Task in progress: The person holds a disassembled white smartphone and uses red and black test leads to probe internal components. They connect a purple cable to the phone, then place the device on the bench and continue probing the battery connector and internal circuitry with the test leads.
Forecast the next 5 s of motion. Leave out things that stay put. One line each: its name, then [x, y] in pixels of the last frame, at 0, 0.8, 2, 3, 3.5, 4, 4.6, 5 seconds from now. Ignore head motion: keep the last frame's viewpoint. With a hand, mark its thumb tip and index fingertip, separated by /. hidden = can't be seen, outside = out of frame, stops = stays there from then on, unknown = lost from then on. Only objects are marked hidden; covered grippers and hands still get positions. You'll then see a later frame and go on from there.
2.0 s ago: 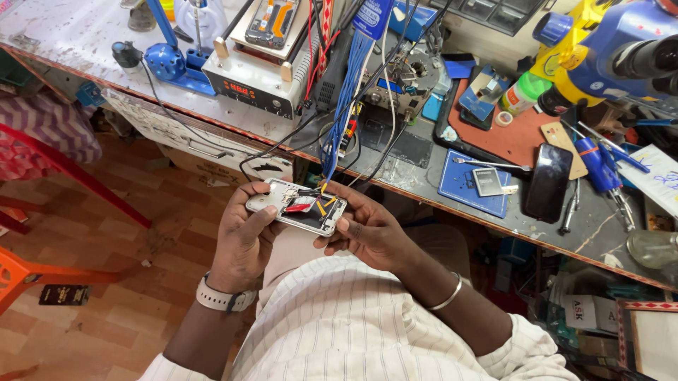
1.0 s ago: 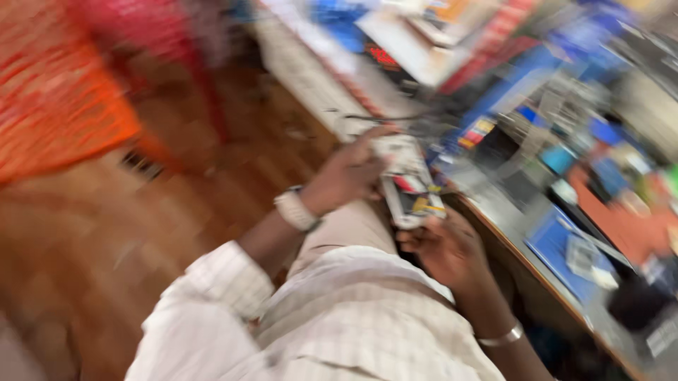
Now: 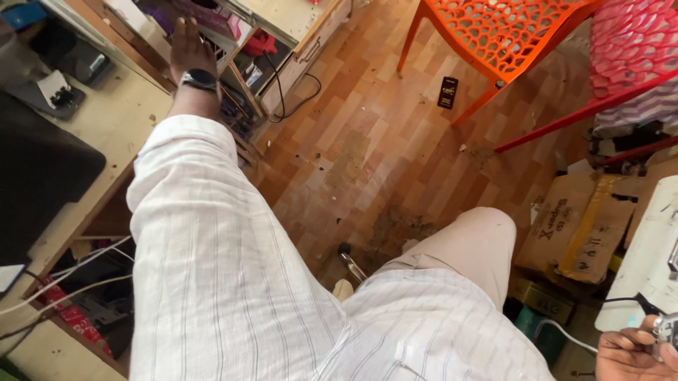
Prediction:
disassembled white smartphone: [667, 329] outside outside outside outside outside outside outside
red and black test leads: outside [666, 372] outside outside outside outside [675, 371] [667, 369]
purple USB cable: hidden hidden [457, 197] [410, 233] [402, 221] [417, 212] [435, 232] [435, 230]
left hand: [226, 46]/[199, 15] [419, 231]/[407, 224] [645, 326]/[652, 319] [612, 353]/[579, 342] [612, 343]/[601, 327] [625, 346]/[604, 327] [584, 326]/[566, 314] [594, 331]/[583, 321]
right hand: [656, 319]/[658, 315] [624, 377]/[637, 369] outside [620, 356]/[642, 353] [634, 353]/[657, 350] [627, 350]/[640, 346] [593, 337]/[606, 335] [590, 334]/[604, 330]

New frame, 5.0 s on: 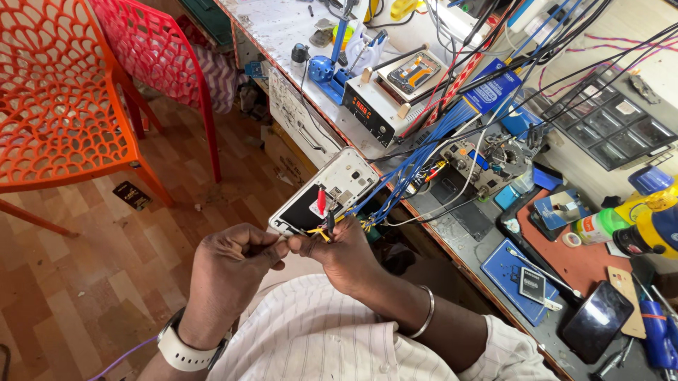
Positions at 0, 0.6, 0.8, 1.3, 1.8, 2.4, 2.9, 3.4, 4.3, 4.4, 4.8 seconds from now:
disassembled white smartphone: [324, 195] [309, 196] [301, 204] [314, 204] [316, 212] [311, 213] [306, 210] [308, 214] stops
red and black test leads: [325, 211] [315, 201] [307, 210] [317, 214] [312, 220] [312, 222] [319, 225] [324, 225] stops
purple USB cable: [127, 355] [230, 302] [251, 304] [234, 333] [262, 321] [230, 342] [214, 352] [215, 356] [210, 362] stops
left hand: [289, 242]/[283, 244] [275, 244]/[283, 265] [265, 209]/[288, 222] [296, 217]/[309, 221] [299, 230]/[311, 212] [299, 240]/[304, 212] [298, 258]/[294, 216] [302, 262]/[298, 217] [309, 260]/[303, 211] stops
right hand: [292, 244]/[292, 233] [297, 239]/[296, 239] [295, 249]/[291, 245] [323, 237]/[346, 234] [314, 235]/[324, 219] [310, 244]/[315, 215] [305, 248]/[307, 230] [309, 243]/[309, 225] [304, 250]/[309, 229] stops

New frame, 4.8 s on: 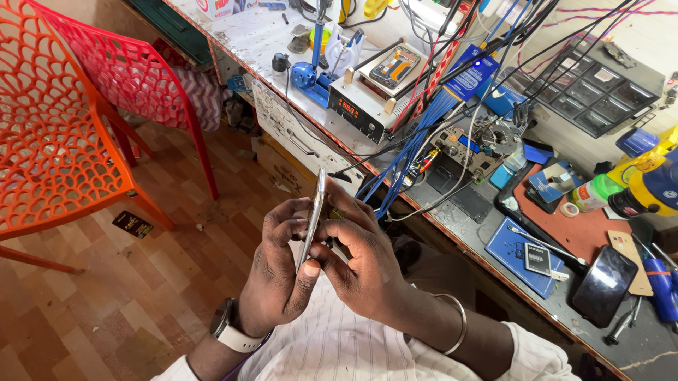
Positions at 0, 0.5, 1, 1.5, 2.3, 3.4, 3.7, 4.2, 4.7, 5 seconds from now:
disassembled white smartphone: [314, 218] [312, 217] [309, 218] [297, 205] stops
red and black test leads: [331, 230] [327, 231] [321, 236] [317, 222] [306, 225] stops
purple USB cable: [235, 373] [236, 372] [238, 370] outside [221, 379] [236, 368] [242, 364] stops
left hand: [317, 263]/[303, 215] [316, 262]/[303, 215] [310, 264]/[299, 218] [292, 247]/[291, 209] [295, 251]/[292, 210] [295, 254]/[290, 214] [295, 258]/[289, 215] stops
right hand: [310, 252]/[312, 234] [312, 250]/[313, 233] [312, 252]/[317, 237] [319, 240]/[327, 227] [308, 237]/[306, 224] [305, 241]/[307, 228] [305, 245]/[308, 229] [308, 246]/[308, 232] stops

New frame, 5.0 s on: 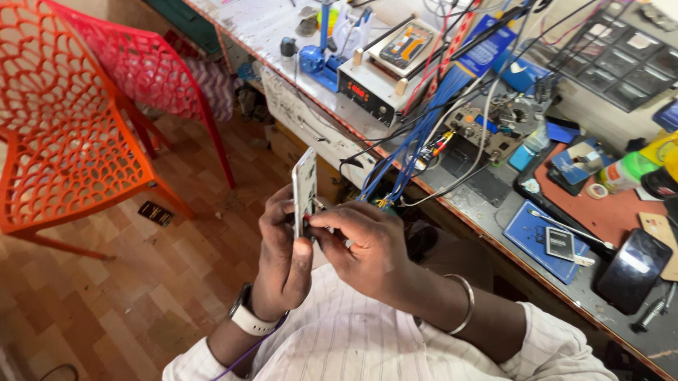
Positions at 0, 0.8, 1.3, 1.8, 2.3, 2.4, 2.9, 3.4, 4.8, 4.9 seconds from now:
disassembled white smartphone: [304, 195] [304, 194] [305, 196] [306, 196] [305, 196] [303, 195] [306, 200] [291, 200] [323, 207] [327, 207]
red and black test leads: [312, 214] [314, 213] [313, 212] [315, 211] [314, 211] [316, 209] [320, 205] [339, 198] [348, 209] [345, 215]
purple USB cable: [249, 350] [234, 359] [246, 354] [241, 356] [241, 356] [241, 355] [246, 353] [253, 343] [245, 346] [245, 344]
left hand: [303, 244]/[297, 201] [301, 242]/[298, 200] [302, 245]/[298, 202] [303, 243]/[301, 203] [301, 243]/[299, 202] [301, 243]/[297, 202] [304, 247]/[299, 204] [278, 230]/[285, 193] [326, 223]/[330, 206] [329, 224]/[333, 212]
right hand: [316, 228]/[315, 218] [315, 224]/[313, 215] [316, 226]/[318, 218] [317, 225]/[317, 215] [317, 225]/[318, 214] [318, 223]/[320, 212] [324, 213]/[327, 204] [340, 203]/[344, 195] [344, 214]/[335, 200] [338, 220]/[329, 206]

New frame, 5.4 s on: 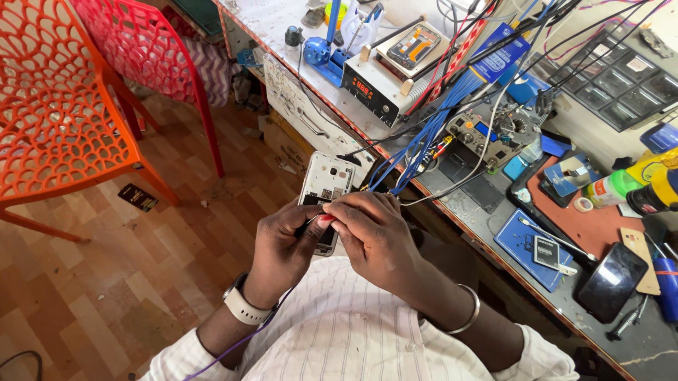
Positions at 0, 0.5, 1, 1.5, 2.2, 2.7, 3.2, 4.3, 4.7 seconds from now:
disassembled white smartphone: [323, 202] [312, 189] [337, 194] [330, 200] [349, 189] [388, 229] [438, 249] [493, 201] [493, 201]
red and black test leads: [324, 217] [364, 207] [394, 192] stops
purple USB cable: [249, 336] [240, 332] [247, 312] [240, 312] [98, 285] hidden hidden hidden hidden
left hand: [327, 220]/[332, 212] [299, 211]/[287, 160] [307, 245]/[302, 270] [280, 271]/[267, 290] [120, 220]/[130, 233] [314, 212]/[329, 227] [429, 246]/[437, 256] [428, 260]/[427, 256] [383, 236]/[378, 237]
right hand: [336, 223]/[329, 208] [348, 213]/[355, 193] [341, 212]/[335, 212] [338, 217]/[330, 220] [357, 205]/[350, 205] [391, 242]/[384, 240] [449, 275]/[434, 269] [526, 265]/[559, 271] [530, 268]/[562, 274]

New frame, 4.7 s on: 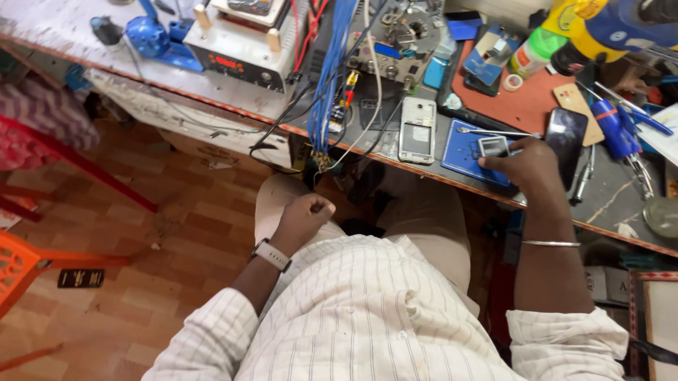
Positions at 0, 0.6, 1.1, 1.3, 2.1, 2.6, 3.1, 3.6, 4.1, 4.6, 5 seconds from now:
red and black test leads: [321, 165] [320, 163] [348, 198] [374, 154] [396, 120] [403, 117] [408, 120] [413, 128] [419, 128] [415, 129] [412, 127]
black and silver phone battery: [493, 148] [479, 152] [418, 180] [399, 165] [397, 136] [400, 138] [403, 141] [408, 150] [416, 151] [412, 142] [408, 140]
left hand: [333, 207]/[329, 208] [321, 161]/[319, 150] [340, 191]/[345, 194] [363, 155]/[368, 156] [393, 117]/[391, 114] [404, 118]/[399, 112] [404, 122]/[403, 113] [409, 130]/[408, 120] [409, 130]/[412, 123] [403, 136]/[406, 124] [401, 125]/[405, 117]
right hand: [483, 165]/[513, 154] [475, 156]/[473, 150] [409, 187]/[417, 177] [393, 172]/[398, 160] [394, 143]/[396, 132] [400, 147]/[395, 132] [395, 147]/[396, 130] [406, 146]/[404, 135] [416, 145]/[412, 132] [404, 144]/[407, 131] [401, 140]/[403, 125]

